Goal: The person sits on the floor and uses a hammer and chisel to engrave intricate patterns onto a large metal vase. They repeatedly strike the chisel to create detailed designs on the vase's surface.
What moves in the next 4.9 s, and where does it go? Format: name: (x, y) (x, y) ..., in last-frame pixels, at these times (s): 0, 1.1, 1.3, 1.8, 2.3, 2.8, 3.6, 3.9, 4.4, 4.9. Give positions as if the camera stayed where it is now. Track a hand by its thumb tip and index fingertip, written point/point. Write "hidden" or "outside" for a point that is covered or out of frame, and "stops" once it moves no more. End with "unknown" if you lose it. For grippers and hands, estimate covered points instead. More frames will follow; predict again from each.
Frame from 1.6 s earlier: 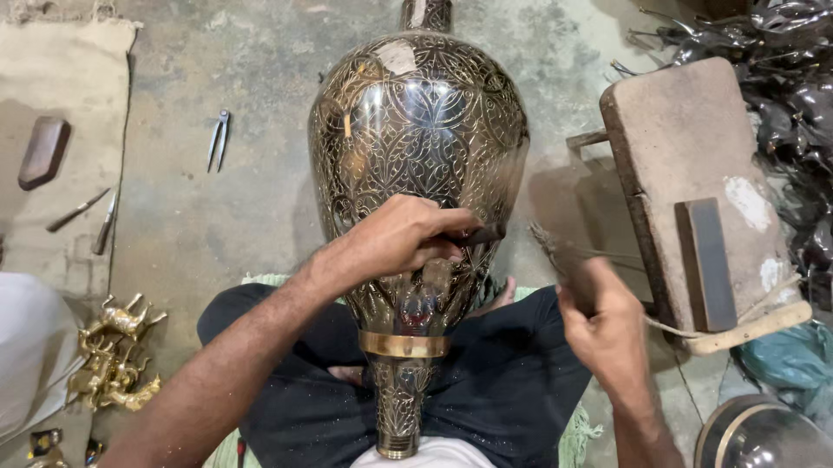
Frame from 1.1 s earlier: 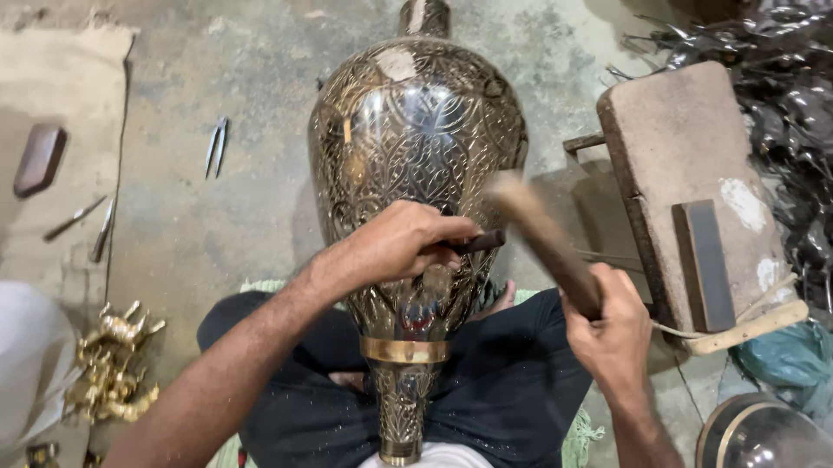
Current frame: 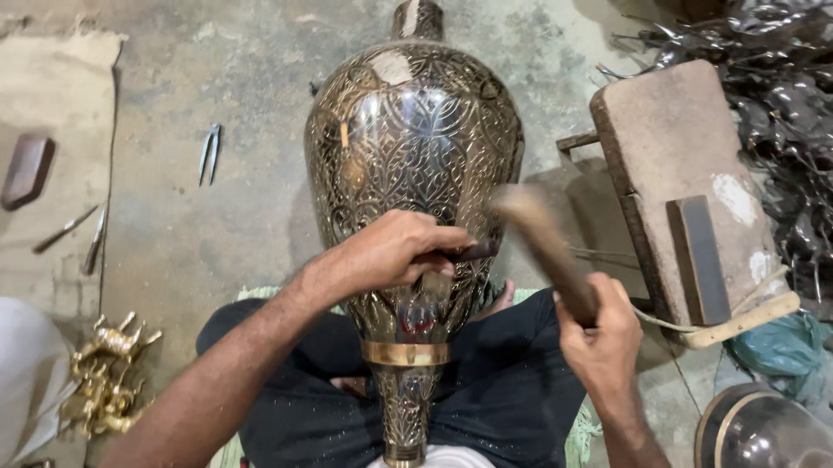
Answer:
dark engraving chisel: (466, 254) (318, 173) (305, 199) (423, 211) (442, 210) (437, 215) (459, 214) (465, 212) stops
wooden mallet stick: (549, 256) (603, 283) (637, 339) (593, 297) (576, 211) (518, 215) (533, 219) (552, 203) (543, 216) (567, 218)
left hand: (453, 266)/(472, 239) (332, 189)/(333, 174) (321, 215)/(304, 178) (426, 225)/(431, 189) (436, 227)/(446, 188) (430, 228)/(441, 198) (450, 230)/(460, 196) (455, 229)/(467, 190) (459, 228)/(472, 196) (461, 233)/(473, 197)
right hand: (560, 297)/(574, 292) (559, 321)/(574, 319) (554, 336)/(573, 336) (555, 339)/(567, 309) (579, 286)/(600, 222) (566, 256)/(556, 208) (572, 263)/(566, 214) (579, 257)/(584, 206) (579, 262)/(574, 213) (603, 259)/(611, 204)

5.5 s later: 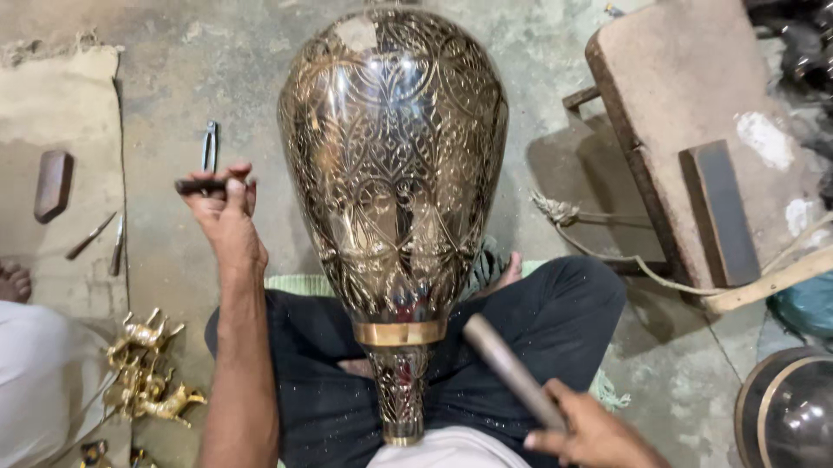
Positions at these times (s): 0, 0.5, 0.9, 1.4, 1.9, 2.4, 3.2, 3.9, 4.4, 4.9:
large engraved metal vase: (394, 175) (398, 223) (414, 203) (425, 193) (420, 194) (409, 197) (423, 189) (396, 184) stops
dark engraving chisel: (208, 187) (238, 156) (263, 131) (293, 99) (300, 89) (230, 140) (297, 184) (310, 153) (397, 160) (402, 165)
wooden mallet stick: (518, 377) hidden hidden hidden hidden hidden hidden (464, 396) (634, 347) (324, 174)
left hand: (234, 176)/(209, 172) (270, 181)/(312, 166) (304, 168)/(345, 156) (291, 107)/(306, 105) (315, 82)/(303, 87) (248, 126)/(241, 133) (286, 165)/(317, 174) (314, 159)/(306, 129) (406, 180)/(388, 133) (409, 182)/(384, 136)
right hand: (528, 437)/(538, 401) (551, 132)/(539, 126) (558, 91)/(528, 90) (501, 127)/(471, 130) (485, 147)/(463, 146) (509, 118)/(500, 115) (542, 75)/(488, 83) unknown

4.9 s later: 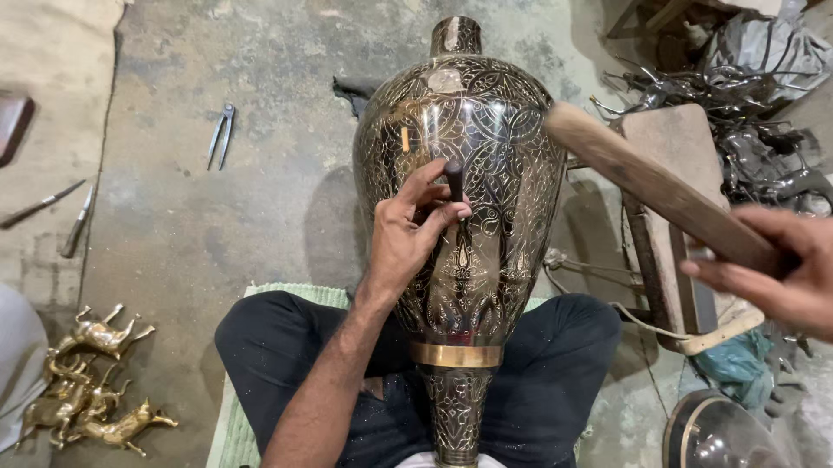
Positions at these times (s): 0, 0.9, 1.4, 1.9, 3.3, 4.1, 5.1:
dark engraving chisel: (457, 189) (464, 188) (467, 188) (465, 192) (467, 200) (467, 202) (466, 208)
wooden mallet stick: (669, 192) (554, 122) (537, 160) (546, 118) (546, 152) (562, 119) (577, 134)
left hand: (457, 206)/(448, 158) (467, 209)/(458, 160) (463, 206)/(460, 167) (459, 209)/(460, 168) (462, 219)/(468, 180) (463, 224)/(467, 181) (462, 228)/(467, 185)
right hand: (686, 275)/(687, 250) (637, 179)/(651, 151) (641, 193)/(638, 173) (621, 191)/(620, 166) (615, 221)/(606, 187) (611, 214)/(604, 185) (598, 213)/(608, 201)

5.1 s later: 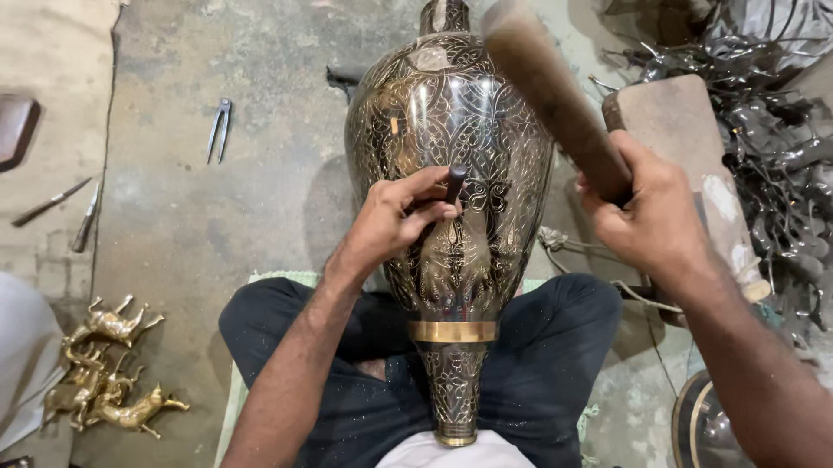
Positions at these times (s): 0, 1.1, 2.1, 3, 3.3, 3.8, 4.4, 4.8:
dark engraving chisel: (454, 189) (460, 192) (451, 195) (448, 202) (447, 201) (447, 204) (446, 209) (442, 209)
wooden mallet stick: (560, 104) (515, 168) (504, 174) (502, 170) (532, 153) (492, 180) (486, 190) (486, 189)
left hand: (450, 209)/(454, 165) (451, 214)/(454, 173) (446, 215)/(452, 176) (445, 222)/(451, 185) (444, 222)/(449, 191) (441, 223)/(448, 192) stops
right hand: (585, 190)/(596, 177) (610, 211)/(602, 180) (590, 216)/(584, 195) (583, 213)/(579, 177) (575, 223)/(577, 191) (579, 223)/(573, 191) (579, 226)/(574, 198) (578, 231)/(575, 203)

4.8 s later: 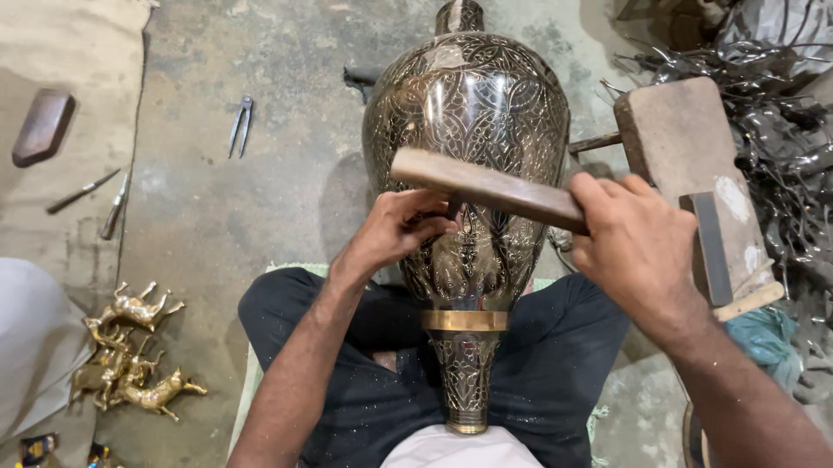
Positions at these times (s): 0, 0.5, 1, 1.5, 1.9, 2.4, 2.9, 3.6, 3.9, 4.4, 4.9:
dark engraving chisel: (453, 209) (447, 211) (446, 207) (412, 160) (493, 166) (487, 155) (496, 160) (496, 164) stops
wooden mallet stick: (495, 189) (492, 188) (522, 155) (601, 152) (604, 214) (580, 182) (538, 164) (563, 136) (533, 153) (606, 140) (524, 171)
left hand: (451, 227)/(454, 195) (448, 227)/(456, 204) (444, 231)/(453, 213) (421, 185)/(425, 165) (495, 183)/(508, 143) (477, 174)/(494, 135) (484, 181)/(499, 143) (488, 182)/(500, 149) (486, 187)/(496, 157) stops
right hand: (586, 229)/(583, 200) (569, 226)/(570, 196) (573, 224)/(583, 188) (565, 235)/(584, 203) (583, 267)/(588, 233) (584, 251)/(589, 218) (585, 208)/(587, 193) (575, 204)/(579, 183) (576, 207)/(580, 187) (578, 193)/(584, 186) (569, 222)/(574, 191)

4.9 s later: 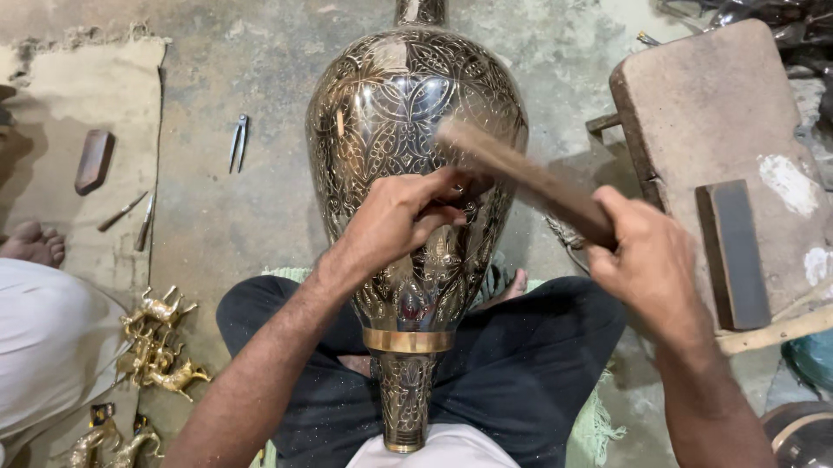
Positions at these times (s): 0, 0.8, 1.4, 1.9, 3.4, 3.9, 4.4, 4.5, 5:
dark engraving chisel: (467, 192) (466, 202) (465, 204) (465, 203) (463, 213) (462, 214) (463, 218) stops
wooden mallet stick: (528, 182) (572, 196) (596, 206) (541, 191) (564, 187) (641, 170) (531, 210) (636, 191) (543, 216)
left hand: (460, 217)/(470, 177) (457, 225)/(470, 188) (459, 230)/(472, 194) (457, 229)/(470, 198) (452, 236)/(469, 201) (452, 238)/(470, 204) (452, 243)/(466, 209) stops
right hand: (590, 241)/(593, 204) (582, 241)/(588, 219) (573, 251)/(578, 217) (587, 259)/(588, 209) (577, 251)/(592, 237) (563, 254)/(581, 243) (577, 275)/(581, 246) (573, 259)/(591, 247) (566, 280)/(575, 255)

